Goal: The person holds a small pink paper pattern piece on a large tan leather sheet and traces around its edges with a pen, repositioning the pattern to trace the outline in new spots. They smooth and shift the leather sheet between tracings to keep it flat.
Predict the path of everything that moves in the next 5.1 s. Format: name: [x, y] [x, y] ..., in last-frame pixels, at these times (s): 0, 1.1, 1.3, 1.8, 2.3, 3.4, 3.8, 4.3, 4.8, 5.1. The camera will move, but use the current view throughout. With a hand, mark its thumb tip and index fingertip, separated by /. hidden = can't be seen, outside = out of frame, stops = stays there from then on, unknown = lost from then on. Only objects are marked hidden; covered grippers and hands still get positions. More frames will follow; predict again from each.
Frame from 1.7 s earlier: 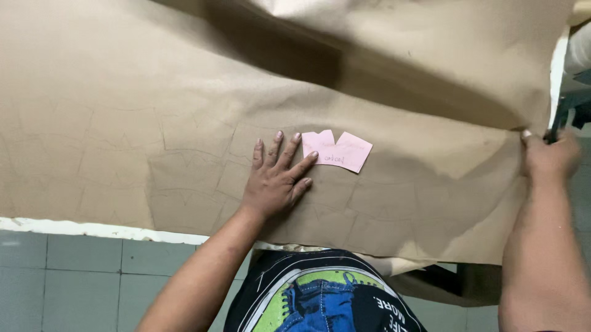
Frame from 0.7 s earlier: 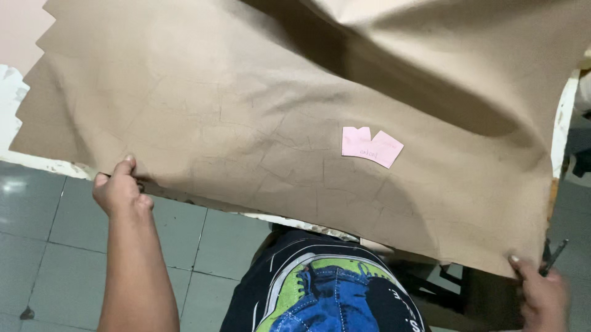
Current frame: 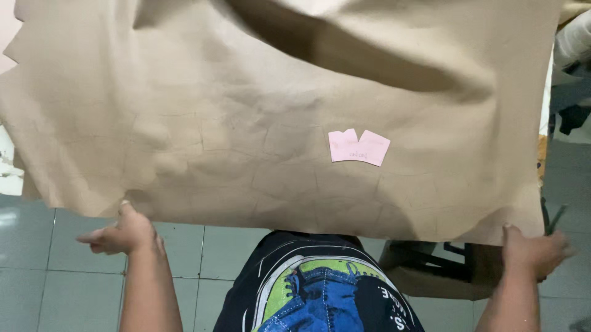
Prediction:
pink paper pattern piece: [358, 148] [355, 150] [355, 151] [356, 151] [356, 151] [356, 151] [355, 151] [332, 146] [335, 150] [338, 149]
dark green pen: [556, 221] [389, 144] [388, 146] [388, 147] [389, 148] [388, 149] [386, 147] [347, 136] [341, 120] [353, 124]
large tan leather sheet: [286, 115] [294, 127] stops
left hand: [128, 207]/[83, 240] [321, 166]/[317, 136] [321, 166]/[319, 136] [324, 168]/[321, 139] [322, 167]/[320, 139] [323, 167]/[321, 138] [346, 175]/[352, 165] [357, 186]/[361, 168] [359, 180]/[365, 161] [359, 183]/[363, 163]
right hand: [514, 229]/[550, 232] [378, 164]/[389, 145] [378, 167]/[389, 147] [378, 168]/[391, 148] [378, 169]/[391, 149] [378, 169]/[391, 150] [378, 168]/[391, 150] [334, 149]/[334, 147] [327, 130]/[329, 129] [336, 132]/[338, 129]

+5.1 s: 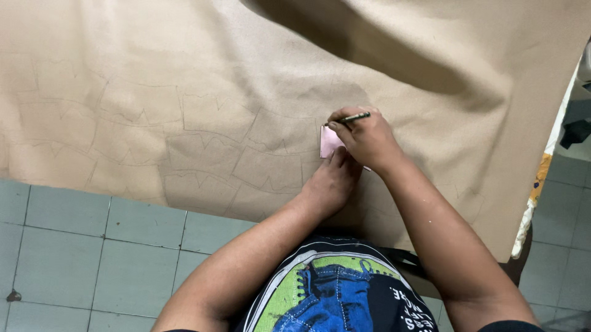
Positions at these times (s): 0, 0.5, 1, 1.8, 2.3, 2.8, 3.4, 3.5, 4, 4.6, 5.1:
pink paper pattern piece: [331, 143] [344, 143] [346, 146] [349, 147] [362, 151] [364, 149] [351, 149] [345, 145] [396, 163] [393, 158] [393, 156]
dark green pen: [350, 118] [375, 121] [384, 131] [416, 152] [396, 189] [378, 180] [385, 173] [401, 173] [446, 161] [429, 146] [433, 143]
left hand: [349, 180]/[357, 159] [350, 178]/[359, 156] [348, 183]/[357, 161] [347, 179]/[358, 160] [366, 144]/[355, 152] [364, 139]/[355, 147] [329, 161]/[339, 126] [321, 163]/[327, 124] [358, 179]/[369, 162] [359, 170]/[357, 167] [361, 168]/[358, 162]
right hand: [331, 124]/[334, 121] [354, 124]/[357, 122] [367, 134]/[367, 132] [397, 151]/[398, 148] [378, 184]/[378, 179] [360, 174]/[362, 169] [365, 183]/[361, 180] [382, 186]/[376, 176] [420, 176]/[427, 167] [419, 161]/[425, 154] [420, 158]/[427, 156]

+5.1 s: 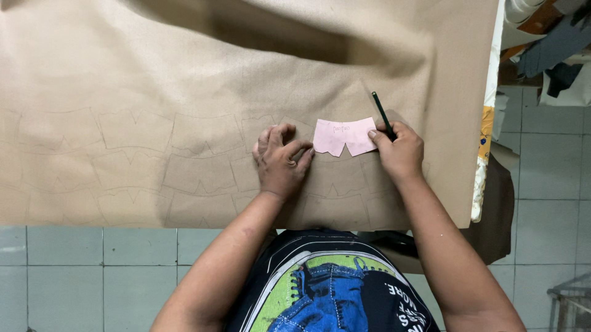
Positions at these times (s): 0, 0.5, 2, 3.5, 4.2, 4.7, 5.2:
pink paper pattern piece: [344, 136] [344, 135] [337, 131] [344, 132] [361, 133] stops
dark green pen: [383, 115] [379, 118] [336, 126] [400, 121] [379, 162] [374, 161] [359, 163]
left hand: [312, 154]/[309, 149] [312, 153]/[309, 148] [348, 179]/[350, 151] [348, 166]/[358, 143] [361, 132]/[349, 138] [357, 121]/[346, 123] [360, 120]/[349, 123]
right hand: [373, 133]/[380, 129] [373, 131]/[377, 126] [322, 136]/[322, 132] [383, 121]/[383, 119] [361, 161]/[361, 158] [354, 156]/[354, 152] [341, 161]/[341, 155]

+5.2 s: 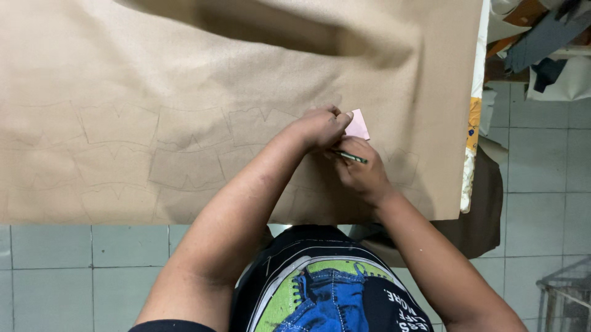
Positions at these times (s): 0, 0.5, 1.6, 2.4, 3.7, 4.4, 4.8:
pink paper pattern piece: [356, 125] [355, 127] [386, 131] [386, 130] [385, 131] [381, 121] [363, 129]
dark green pen: [349, 156] [334, 157] [424, 110] [422, 110] [413, 114] [375, 119] [378, 96]
left hand: [350, 114]/[340, 117] [345, 112]/[338, 129] [351, 150]/[348, 130] [342, 144]/[352, 128] [372, 149]/[375, 139] [388, 179]/[385, 165] [393, 164]/[390, 139]
right hand: [332, 154]/[331, 148] [313, 155]/[311, 149] [413, 128]/[419, 117] [409, 130]/[416, 122] [408, 129]/[417, 122] [363, 133]/[366, 133] [363, 109]/[366, 107]

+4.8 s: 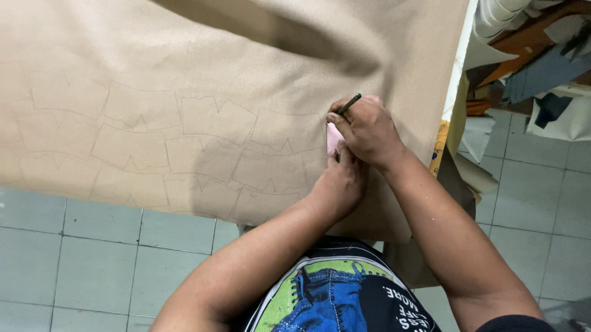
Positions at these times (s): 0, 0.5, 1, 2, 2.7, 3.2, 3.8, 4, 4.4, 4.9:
pink paper pattern piece: [336, 138] [346, 138] [353, 141] [356, 141] [374, 145] [380, 144] [379, 145] [378, 146] [365, 141] [313, 205]
dark green pen: [346, 106] [376, 115] [390, 126] [407, 126] [413, 180] [379, 170] [364, 174] [377, 182] [466, 179] [349, 191]
left hand: [361, 179]/[361, 153] [364, 180]/[364, 151] [365, 186]/[365, 152] [362, 179]/[369, 149] [384, 137]/[370, 140] [380, 125]/[357, 157] [378, 125]/[361, 149] [380, 136]/[371, 139] [340, 158]/[343, 128] [294, 217]/[302, 210]
right hand: [329, 117]/[333, 115] [354, 118]/[356, 121] [369, 125]/[373, 119] [387, 125]/[390, 124] [394, 173]/[395, 171] [364, 166]/[364, 160] [344, 172]/[341, 163] [358, 173]/[357, 164] [444, 183]/[437, 184] [336, 209]/[338, 188]

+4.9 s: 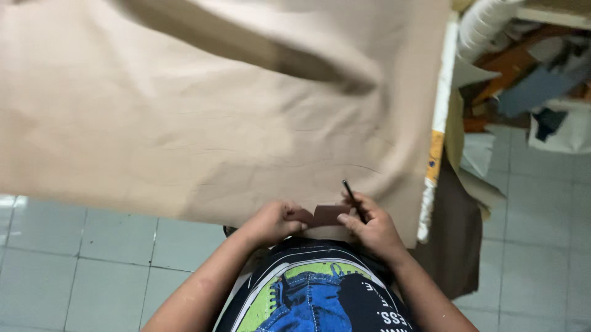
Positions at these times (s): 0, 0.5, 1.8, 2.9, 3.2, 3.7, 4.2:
pink paper pattern piece: [321, 216] [252, 165] [143, 107] [167, 122] [91, 97] [33, 79] [18, 77]
dark green pen: [355, 201] [274, 149] [166, 94] [185, 111] [113, 77] [52, 92] [71, 74]
large tan leather sheet: [226, 109] [226, 109] [101, 38] [81, 52] [55, 47] [56, 64] [56, 64]
left hand: [303, 228]/[310, 221] [193, 217]/[193, 207] [17, 75]/[5, 71] [33, 38]/[39, 13] [42, 107]/[52, 84] outside outside
right hand: [343, 218]/[344, 199] [274, 168]/[271, 155] [154, 108]/[166, 101] [169, 123]/[185, 124] [102, 91]/[114, 87] [54, 99]/[51, 91] [72, 89]/[70, 84]

